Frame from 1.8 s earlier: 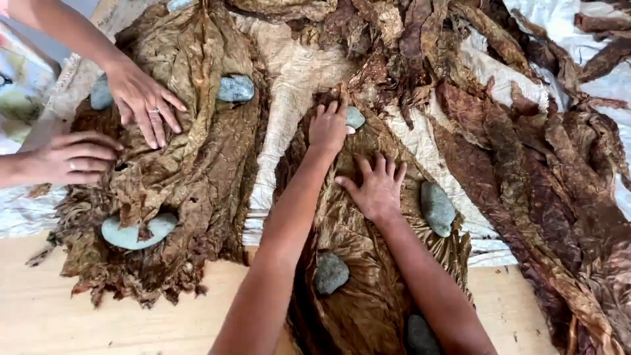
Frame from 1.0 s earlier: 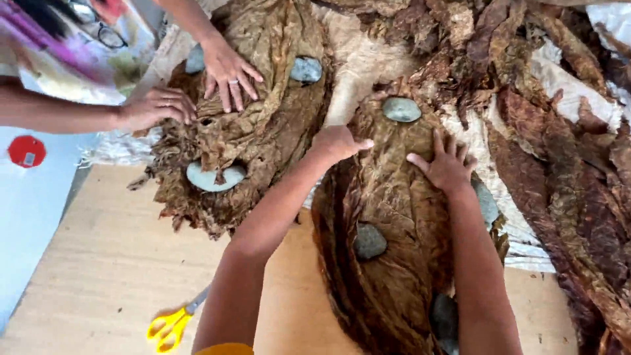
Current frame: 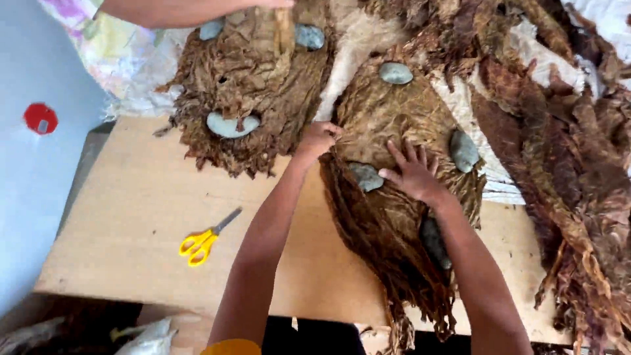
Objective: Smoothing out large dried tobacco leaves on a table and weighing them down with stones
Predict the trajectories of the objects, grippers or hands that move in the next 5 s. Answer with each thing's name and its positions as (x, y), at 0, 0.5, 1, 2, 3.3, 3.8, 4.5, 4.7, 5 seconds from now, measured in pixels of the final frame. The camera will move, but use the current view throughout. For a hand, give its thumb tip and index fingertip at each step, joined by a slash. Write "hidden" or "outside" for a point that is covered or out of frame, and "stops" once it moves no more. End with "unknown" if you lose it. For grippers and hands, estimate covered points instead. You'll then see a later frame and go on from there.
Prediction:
left hand: (333, 144)/(341, 132) (352, 156)/(342, 133) (326, 152)/(329, 144) (370, 151)/(361, 128) stops
right hand: (375, 171)/(386, 142) (321, 254)/(329, 210) (369, 251)/(348, 225) (366, 290)/(365, 249) (374, 66)/(389, 57) (409, 46)/(410, 58) (398, 55)/(397, 51) (398, 57)/(400, 59) (397, 52)/(397, 54)

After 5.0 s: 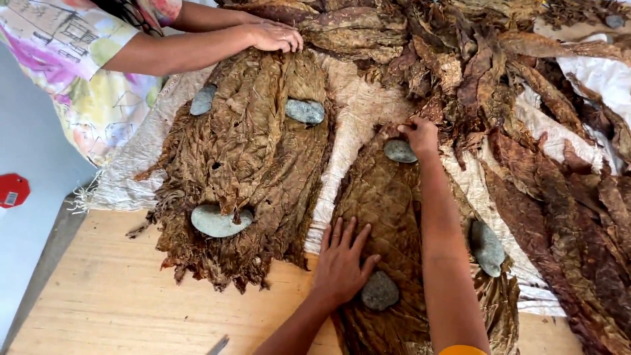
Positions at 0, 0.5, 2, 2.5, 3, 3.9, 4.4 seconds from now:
left hand: (380, 255)/(370, 223) (380, 256)/(369, 224) (344, 233)/(350, 218) (351, 232)/(356, 219) (344, 234)/(349, 213) (365, 248)/(380, 229) (387, 266)/(400, 266)
right hand: (401, 129)/(401, 131) (386, 131)/(391, 129) (362, 212)/(341, 210) (367, 196)/(347, 196) (367, 180)/(362, 176) (373, 176)/(362, 177) (368, 183)/(374, 179)

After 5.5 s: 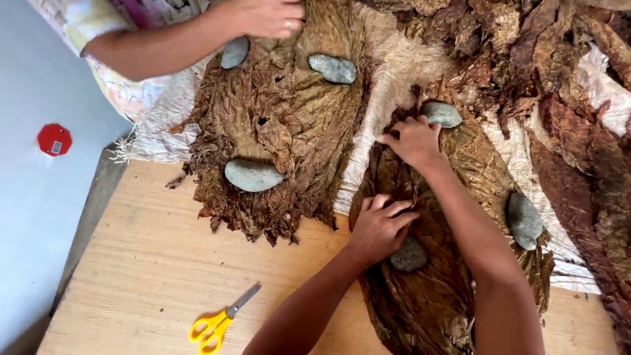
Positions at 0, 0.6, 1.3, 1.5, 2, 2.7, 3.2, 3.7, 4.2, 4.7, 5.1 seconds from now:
left hand: (409, 219)/(416, 214) (407, 217)/(414, 211) (372, 203)/(377, 173) (387, 208)/(402, 187) (369, 202)/(375, 179) (361, 200)/(375, 174) (360, 199)/(374, 182) (358, 195)/(377, 188) (364, 198)/(377, 192) (362, 192)/(370, 181) (374, 198)/(365, 188)
right hand: (380, 138)/(395, 137) (389, 118)/(392, 118) (388, 151)/(390, 138) (397, 145)/(379, 129) (398, 135)/(395, 128) (362, 147)/(385, 117) (368, 179)/(370, 159) (437, 153)/(454, 135) (450, 146)/(465, 134) (394, 169)/(407, 141) (404, 220)/(414, 183)

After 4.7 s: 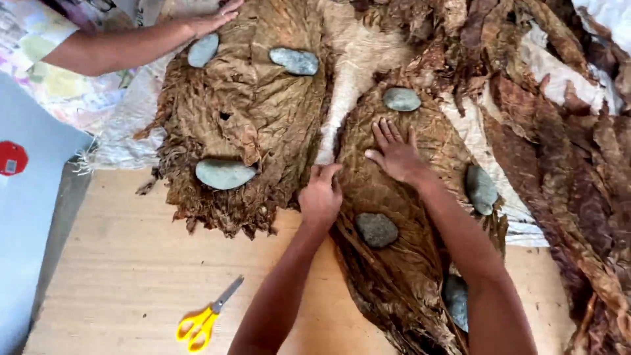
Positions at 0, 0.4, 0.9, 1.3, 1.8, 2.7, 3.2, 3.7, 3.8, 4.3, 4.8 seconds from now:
rough dark grey stone: (377, 229) (377, 229) (377, 229) (377, 229) (372, 231) (432, 233) (439, 237) (439, 237) (439, 237) (434, 231) (423, 214)
large dried tobacco leaf: (411, 205) (414, 212) (416, 215) (416, 215) (416, 215) (413, 225) (417, 215) (415, 217) stops
left hand: (334, 179)/(340, 168) (346, 184)/(338, 176) (392, 213)/(379, 181) (381, 266)/(365, 198) (360, 275)/(379, 268) (460, 320)/(446, 284) (368, 254)/(369, 249) (343, 250)/(348, 252) (387, 260)/(396, 261) (434, 306)/(438, 269) (428, 302)/(432, 269)
right hand: (363, 154)/(373, 127) (375, 202)/(382, 166) (374, 197)/(397, 160) (397, 214)/(403, 180) (376, 248)/(372, 224) (430, 253)/(422, 224) (421, 310)/(421, 278) (403, 339)/(385, 315) (396, 336)/(383, 313) (430, 236)/(426, 217) (423, 225)/(422, 212)

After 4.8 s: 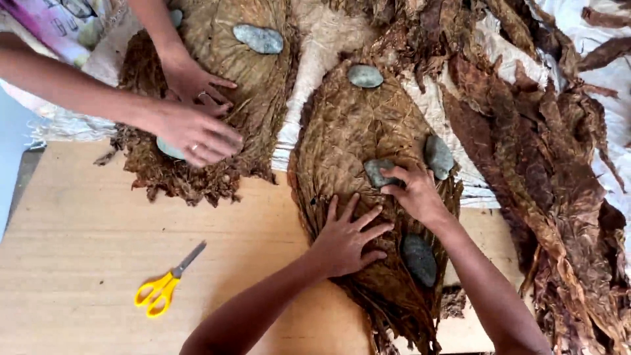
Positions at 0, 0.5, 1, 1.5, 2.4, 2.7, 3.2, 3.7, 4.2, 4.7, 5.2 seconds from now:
rough dark grey stone: (382, 173) (375, 136) (372, 112) (393, 130) (381, 153) (374, 127) (369, 106) (380, 142) (391, 196) (357, 150) (353, 120)
left hand: (386, 253)/(391, 224) (391, 256)/(397, 222) (390, 255)/(396, 222) (385, 257)/(390, 227) (391, 254)/(393, 225) (389, 254)/(395, 222) (388, 255)/(394, 223) (388, 252)/(392, 223) (385, 252)/(382, 206) (349, 249)/(339, 197) (347, 249)/(340, 198)
right hand: (384, 185)/(382, 173) (376, 154)/(375, 138) (371, 130)/(369, 114) (388, 148)/(399, 127) (380, 170)/(382, 152) (374, 146)/(374, 126) (370, 121)/(370, 103) (378, 151)/(377, 137) (392, 210)/(390, 191) (354, 165)/(356, 147) (355, 135)/(352, 117)

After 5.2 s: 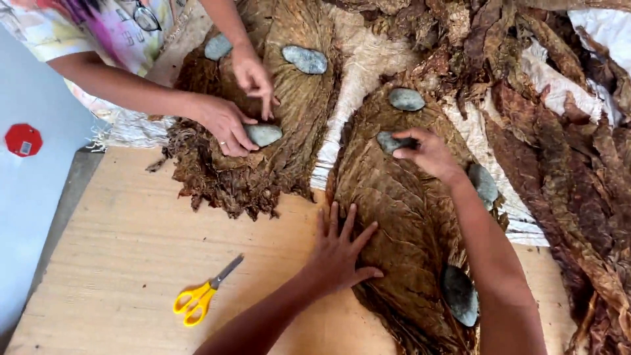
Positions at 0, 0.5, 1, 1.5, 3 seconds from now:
rough dark grey stone: (394, 143) (384, 126) (371, 193) (373, 205) (373, 205)
left hand: (382, 276)/(378, 222) (382, 274)/(378, 221) (385, 277)/(381, 227) (338, 248)/(347, 230) (447, 346)/(450, 277)
right hand: (395, 158)/(393, 140) (383, 141)/(382, 123) (368, 208)/(368, 192) (440, 228)/(442, 204) (469, 237)/(497, 214)

